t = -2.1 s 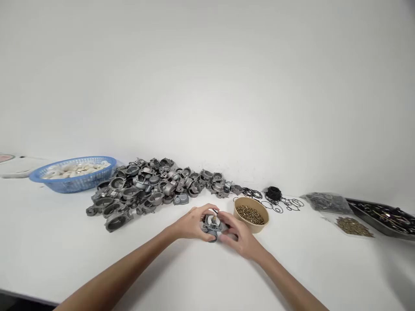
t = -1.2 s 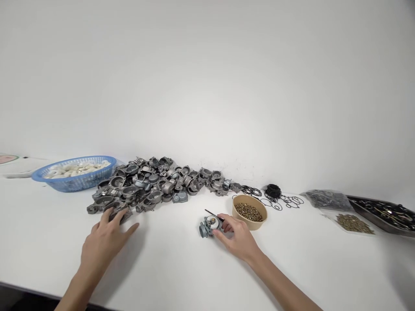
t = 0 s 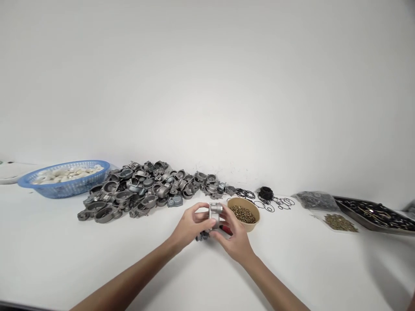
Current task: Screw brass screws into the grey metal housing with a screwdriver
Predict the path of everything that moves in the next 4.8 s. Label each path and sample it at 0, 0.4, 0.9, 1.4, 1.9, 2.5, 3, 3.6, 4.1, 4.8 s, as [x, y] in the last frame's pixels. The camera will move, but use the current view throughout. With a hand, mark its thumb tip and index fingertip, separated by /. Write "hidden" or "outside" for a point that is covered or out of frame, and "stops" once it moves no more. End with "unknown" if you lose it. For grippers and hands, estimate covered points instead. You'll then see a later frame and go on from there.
grey metal housing cover: [215, 213] [220, 209] [206, 220] [206, 222] [206, 220] [207, 222] stops
red-handled screwdriver: [226, 228] [223, 226] [220, 224] [218, 222] [255, 202] [259, 206] [263, 204] [255, 208] [245, 214] [244, 214]
small brass screw: hidden hidden hidden hidden hidden hidden hidden [224, 210] [213, 224] [214, 223]
left hand: [216, 218]/[214, 205] [212, 238]/[209, 213] [209, 238]/[206, 210] [208, 236]/[208, 215] [207, 233]/[207, 204] [206, 233]/[210, 215] [209, 246]/[210, 219] [207, 237]/[212, 220] stops
right hand: [212, 232]/[219, 203] [218, 221]/[225, 199] [209, 229]/[207, 213] [226, 229]/[218, 221] [252, 202]/[252, 197] [258, 199]/[261, 203] [265, 196]/[267, 199] [260, 196]/[260, 199] [250, 201]/[250, 204] [249, 201]/[249, 204]

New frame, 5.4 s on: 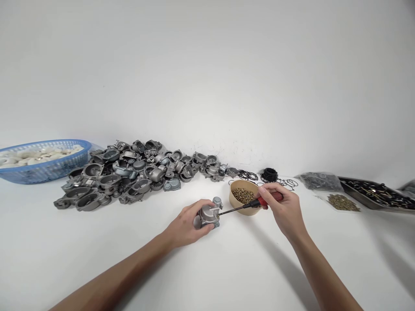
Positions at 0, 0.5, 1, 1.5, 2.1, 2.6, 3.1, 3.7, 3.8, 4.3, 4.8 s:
red-handled screwdriver: [255, 203] [256, 204] [251, 206] [236, 190] [227, 190] [222, 190] [221, 194] stops
small brass screw: [217, 214] [219, 217] [221, 224] [224, 214] [216, 218] [216, 221] hidden hidden hidden hidden hidden
right hand: [260, 187]/[260, 192] [262, 187]/[261, 192] [254, 188]/[254, 193] [238, 156]/[242, 176] [228, 159]/[232, 177] [221, 180]/[211, 166] [221, 190]/[211, 171] [224, 188]/[213, 168] [225, 186]/[211, 164] [225, 184]/[212, 165] [224, 190]/[216, 171]

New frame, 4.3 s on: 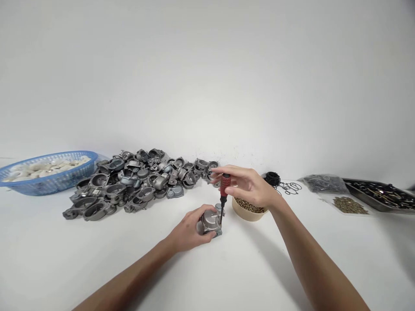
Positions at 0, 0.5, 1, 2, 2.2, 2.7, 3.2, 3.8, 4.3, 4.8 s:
red-handled screwdriver: [224, 198] [225, 199] [225, 199] [225, 199] [224, 199] [246, 175] [247, 179] [248, 178] [248, 177] [246, 175]
left hand: [212, 233]/[216, 213] [211, 233]/[216, 213] [212, 233]/[216, 213] [211, 233]/[216, 212] [212, 232]/[216, 212] [213, 232]/[207, 207] stops
right hand: [226, 190]/[213, 171] [225, 196]/[217, 177] [223, 194]/[215, 176] [225, 195]/[219, 180] [227, 194]/[217, 182] [246, 170]/[244, 161] [246, 173]/[244, 168] [248, 172]/[245, 167] [248, 171]/[247, 166] [248, 168]/[246, 159]

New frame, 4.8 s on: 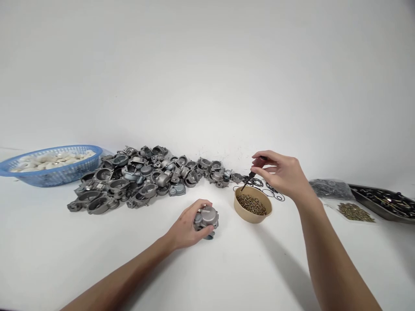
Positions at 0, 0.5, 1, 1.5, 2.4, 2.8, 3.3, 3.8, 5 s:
red-handled screwdriver: [252, 175] [240, 188] [234, 196] [232, 197] [230, 198] [230, 198] [231, 198] [232, 196] [229, 199]
small brass screw: [240, 194] [225, 212] [223, 221] [223, 221] [222, 221] [222, 221] [223, 222] hidden hidden
right hand: [254, 168]/[253, 159] [245, 180]/[240, 169] [237, 189]/[230, 178] [235, 190]/[228, 181] [233, 192]/[225, 182] [234, 192]/[226, 182] [232, 192]/[224, 181] [232, 188]/[222, 174] [235, 189]/[221, 173]

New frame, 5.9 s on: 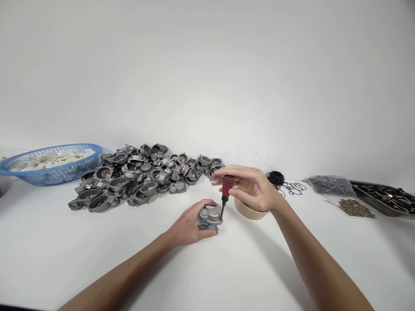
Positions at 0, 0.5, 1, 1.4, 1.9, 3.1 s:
grey metal housing body with white insert: [209, 223] [209, 223] [209, 223] [208, 223] [209, 218] [302, 189]
grey metal housing cover: [211, 213] [211, 213] [211, 214] [210, 214] [211, 210] [305, 183]
red-handled screwdriver: [225, 198] [225, 197] [224, 196] [235, 195] [224, 210] [220, 215]
left hand: [215, 233]/[216, 206] [215, 233]/[216, 207] [215, 232]/[216, 206] [215, 232]/[215, 203] [203, 228]/[207, 195] [195, 221]/[212, 209]
right hand: [228, 190]/[216, 175] [227, 193]/[219, 179] [228, 190]/[216, 175] [236, 189]/[237, 176] [226, 213]/[224, 213] [291, 188]/[311, 172]

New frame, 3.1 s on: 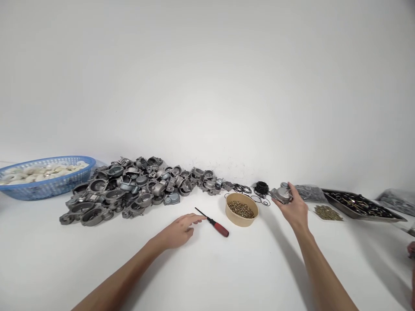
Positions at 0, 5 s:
left hand: [190, 230]/[206, 218] [205, 196]/[197, 204]
right hand: [273, 197]/[288, 182] [218, 227]/[214, 225]

